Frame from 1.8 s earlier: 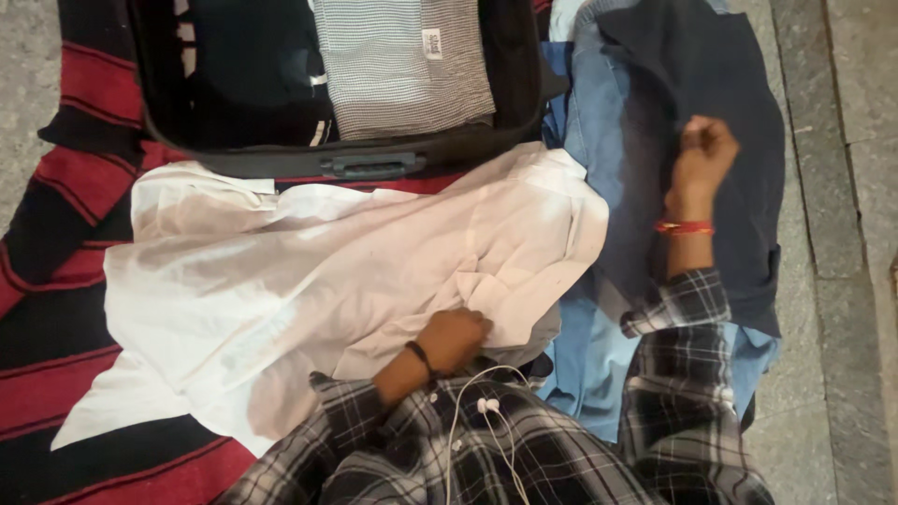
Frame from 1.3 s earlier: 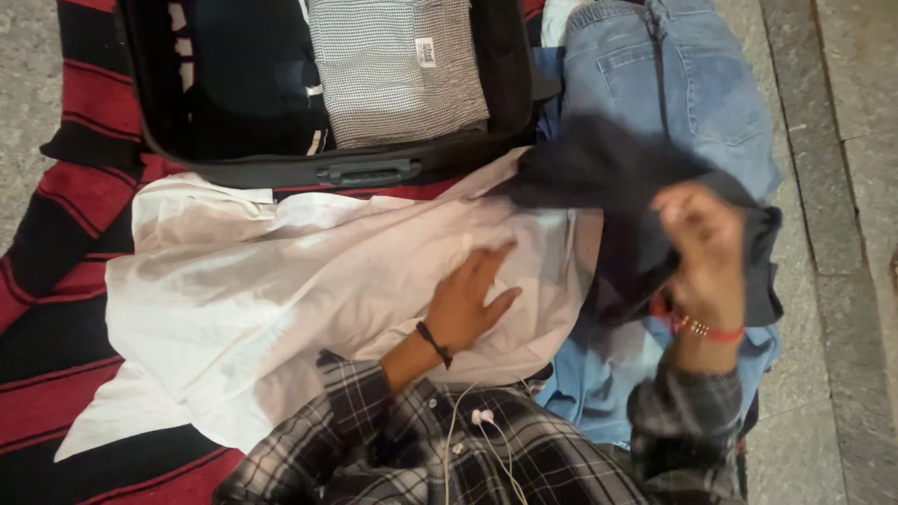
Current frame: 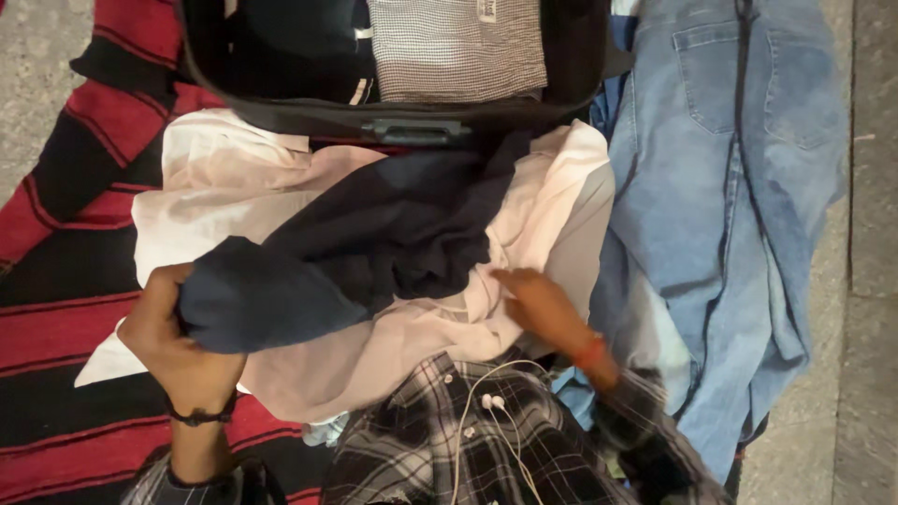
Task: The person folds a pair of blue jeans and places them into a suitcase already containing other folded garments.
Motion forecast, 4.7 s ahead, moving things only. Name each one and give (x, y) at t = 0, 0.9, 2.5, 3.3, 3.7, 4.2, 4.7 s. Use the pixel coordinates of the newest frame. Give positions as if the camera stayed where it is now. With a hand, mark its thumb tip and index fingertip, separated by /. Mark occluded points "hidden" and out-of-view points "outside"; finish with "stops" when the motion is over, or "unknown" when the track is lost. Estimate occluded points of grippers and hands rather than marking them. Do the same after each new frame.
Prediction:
dark navy T-shirt: (368, 245) (351, 280) (321, 153) (306, 195) (358, 159) (364, 178) (359, 174)
left hand: (238, 288)/(207, 287) (237, 425)/(235, 366) (132, 94)/(120, 67) (79, 131)/(82, 120) (92, 156)/(61, 127) (269, 274)/(227, 253) (284, 343)/(268, 325)
right hand: (505, 305)/(488, 275) (467, 254)/(452, 246) (514, 1)/outside (530, 175)/(531, 156) (599, 13)/outside (411, 317)/(413, 294) (453, 279)/(450, 271)

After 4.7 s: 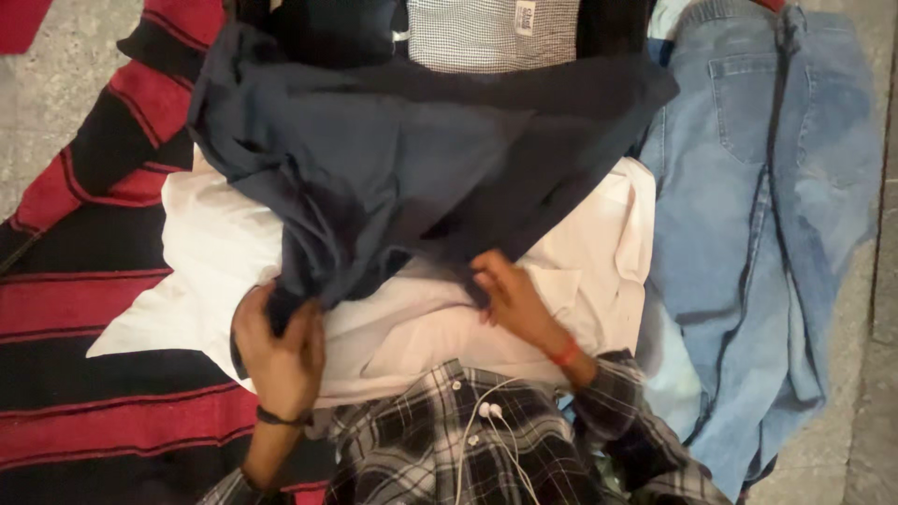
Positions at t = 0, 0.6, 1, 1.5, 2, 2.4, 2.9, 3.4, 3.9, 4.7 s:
dark navy T-shirt: (400, 166) (397, 235) (411, 220) (410, 215) (410, 207) (407, 212) (408, 209) (401, 210) (419, 238) (433, 208)
left hand: (318, 318)/(305, 299) (125, 402)/(106, 398) (192, 320)/(170, 318) (237, 146)/(174, 115) (195, 139)/(169, 119) (383, 336)/(385, 320) (402, 351)/(410, 328) (353, 355)/(368, 315) (246, 457)/(283, 407) (235, 243)/(217, 211)
right hand: (482, 275)/(480, 267) (687, 332)/(686, 328) (658, 260)/(662, 263) (642, 94)/(649, 97) (682, 36)/(698, 20) (506, 293)/(503, 285) (472, 342)/(459, 316) (616, 323)/(590, 289) (655, 370)/(611, 344) (668, 236)/(668, 216)

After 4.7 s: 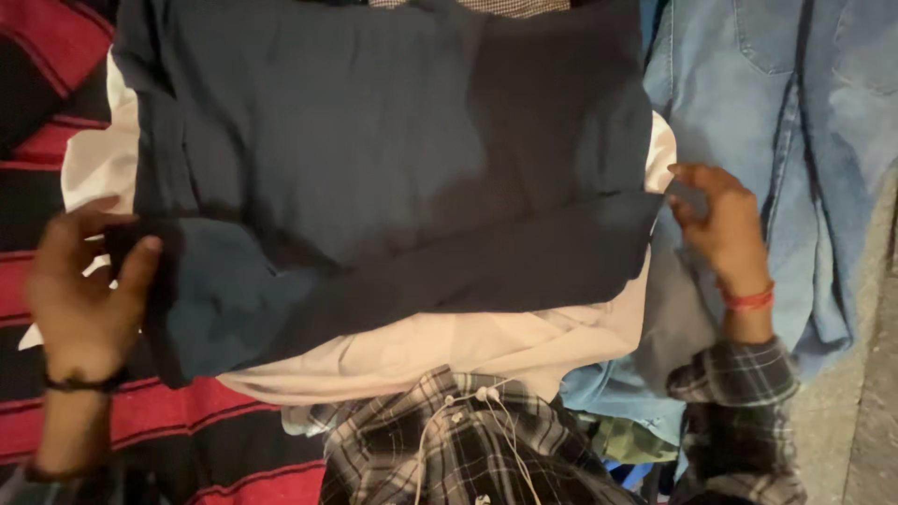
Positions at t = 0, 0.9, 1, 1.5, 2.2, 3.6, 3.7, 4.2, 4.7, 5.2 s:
dark navy T-shirt: (400, 175) (381, 173) (383, 174) (378, 178) (382, 166) (386, 164) (386, 164) (377, 170) (364, 169) (357, 165)
left hand: (152, 245)/(120, 208) (148, 309)/(62, 276) (165, 334)/(84, 298) (67, 351)/(27, 337) (135, 370)/(78, 325) (147, 261)/(127, 216) (113, 258)/(95, 216) outside (77, 204)/(72, 194) (142, 253)/(117, 254)
right hand: (672, 197)/(673, 174) (449, 241)/(454, 230) (448, 241)/(454, 229) (451, 237)/(466, 229) (276, 211)/(263, 184) (290, 302)/(279, 302) (288, 298)/(279, 302) (262, 298)/(233, 281) (203, 200)/(201, 180) (220, 209)/(199, 202)

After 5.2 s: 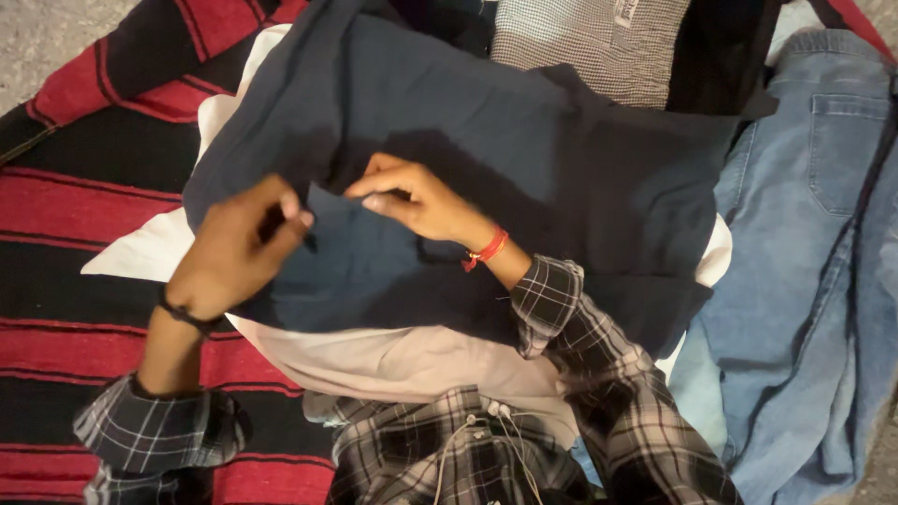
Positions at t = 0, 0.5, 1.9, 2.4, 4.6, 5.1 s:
dark navy T-shirt: (463, 203) (469, 188) (502, 181) (528, 174) (494, 160) (475, 204)
left hand: (304, 220)/(285, 215) (260, 152)/(244, 113) (497, 4)/(508, 10) (553, 61)/(546, 63) outside (328, 161)/(346, 143)
right hand: (366, 204)/(352, 195) (355, 138)/(349, 121) (608, 62)/(601, 54) (597, 68)/(589, 78) (756, 148)/(764, 148) (682, 233)/(684, 217)

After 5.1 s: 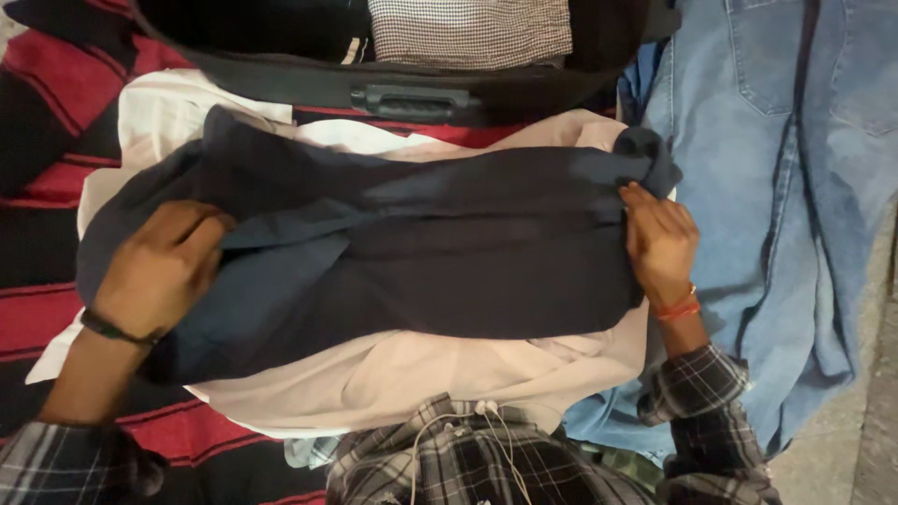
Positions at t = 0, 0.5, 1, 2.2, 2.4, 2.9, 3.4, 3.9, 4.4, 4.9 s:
dark navy T-shirt: (393, 245) (395, 245) (394, 242) (391, 235) (394, 244) (400, 240) (403, 214) (414, 222) (411, 220) (398, 234)
left hand: (215, 251)/(225, 227) (213, 155)/(203, 150) (214, 141)/(188, 135) (188, 130)/(158, 109) (198, 125)/(168, 98) (217, 152)/(214, 113) (249, 164)/(256, 148) (248, 141)/(212, 115) (197, 100)/(187, 98) (190, 109)/(191, 91)
right hand: (628, 205)/(625, 189) (677, 153)/(678, 154) (634, 131)/(647, 126) (600, 130)/(606, 121) (589, 135)/(596, 113) (418, 205)/(406, 171) (336, 211)/(323, 187) (335, 178)/(327, 168) (266, 173)/(250, 138) (210, 205)/(206, 99)

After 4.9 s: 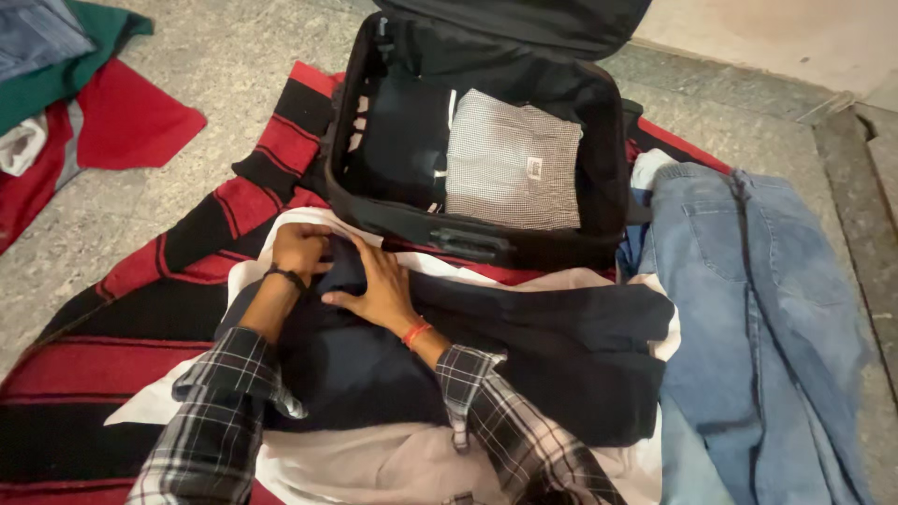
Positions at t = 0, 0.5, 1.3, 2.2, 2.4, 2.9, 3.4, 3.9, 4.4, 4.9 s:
dark navy T-shirt: (449, 351) (441, 364) (433, 366) (423, 383) (431, 386) (441, 389) (442, 388) (444, 392) (444, 391) (436, 387)
left hand: (326, 242)/(329, 232) (331, 248)/(331, 223) (331, 272)/(331, 247) (307, 381)/(304, 365) (311, 404)/(309, 391) (316, 267)/(300, 248) (309, 265)/(305, 254) (316, 275)/(306, 269) (303, 261)/(280, 260) (384, 322)/(384, 308)
right hand: (327, 299)/(353, 232) (377, 258)/(373, 246) (381, 301)/(384, 275) (386, 380)/(378, 361) (394, 379)/(384, 367) (395, 395)/(381, 384) (395, 394)/(380, 381) (446, 335)/(439, 311) (487, 349)/(480, 327) (522, 360)/(512, 335)

